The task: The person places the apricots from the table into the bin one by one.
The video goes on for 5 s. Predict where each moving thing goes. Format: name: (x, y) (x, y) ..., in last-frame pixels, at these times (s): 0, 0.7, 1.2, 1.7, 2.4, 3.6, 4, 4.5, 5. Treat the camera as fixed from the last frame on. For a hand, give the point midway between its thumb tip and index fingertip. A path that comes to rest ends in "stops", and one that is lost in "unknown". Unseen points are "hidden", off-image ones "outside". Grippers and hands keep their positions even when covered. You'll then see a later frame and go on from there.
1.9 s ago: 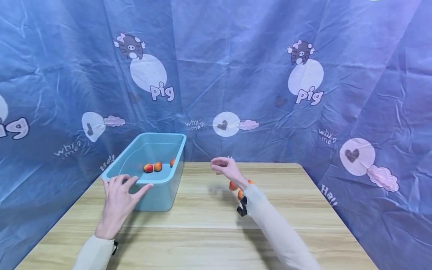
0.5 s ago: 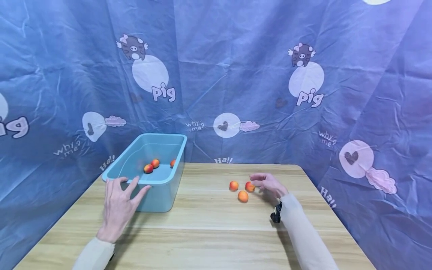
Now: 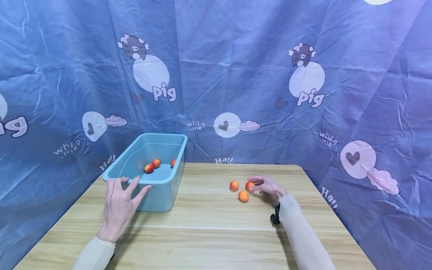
orange-red apricot: (250, 187) (251, 186) (251, 180) (242, 174) (227, 165) (198, 158) (189, 153) (178, 148) (170, 146)
right hand: (254, 186) (254, 187) (255, 181) (246, 175) (229, 167) (200, 157) (190, 151) (178, 147) (170, 145)

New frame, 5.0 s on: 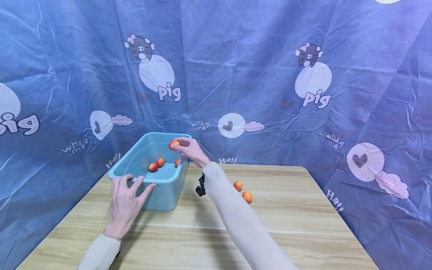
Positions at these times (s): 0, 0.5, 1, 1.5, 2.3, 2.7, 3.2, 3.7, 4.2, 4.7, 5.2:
orange-red apricot: (175, 146) (172, 147) (173, 146) (163, 168) stops
right hand: (174, 144) (171, 146) (172, 146) (176, 143) (183, 152) (192, 157) (206, 164) (219, 169) (235, 174) (247, 184) (251, 197)

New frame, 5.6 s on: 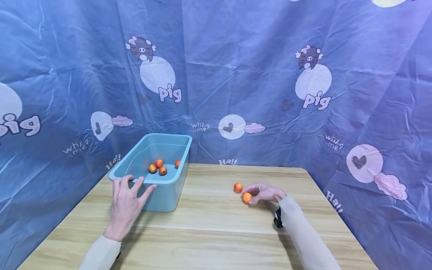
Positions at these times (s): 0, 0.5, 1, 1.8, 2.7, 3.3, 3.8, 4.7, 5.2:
orange apricot: (247, 198) (247, 195) (244, 193) (225, 182) (199, 162) (185, 150) (176, 148) (168, 169) (168, 169)
right hand: (250, 202) (250, 199) (247, 194) (227, 184) (200, 164) (186, 150) (175, 147) (178, 146) (180, 149)

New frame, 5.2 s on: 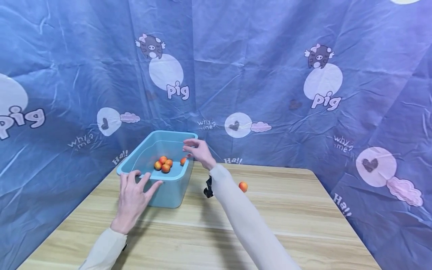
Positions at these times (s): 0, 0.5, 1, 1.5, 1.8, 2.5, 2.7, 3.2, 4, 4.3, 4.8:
orange-red apricot: (243, 187) (243, 187) (243, 187) (243, 187) (243, 187) (243, 187) (243, 187) (243, 186) (244, 186) (243, 182) (236, 176)
right hand: (186, 145) (197, 152) (217, 161) (234, 167) (241, 170) (246, 182) (247, 184) (246, 187) (246, 188) (246, 185) (239, 178)

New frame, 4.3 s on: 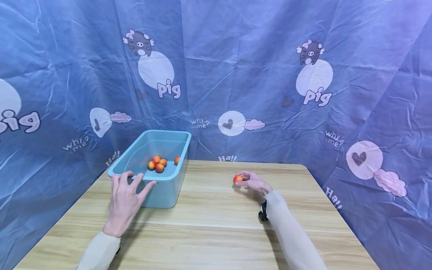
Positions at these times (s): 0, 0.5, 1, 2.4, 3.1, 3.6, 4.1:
orange-red apricot: (238, 180) (231, 174) (222, 171) (190, 150) (174, 148) (173, 146) (174, 144)
right hand: (241, 182) (234, 175) (224, 170) (191, 148) (175, 148) (172, 145) (174, 143)

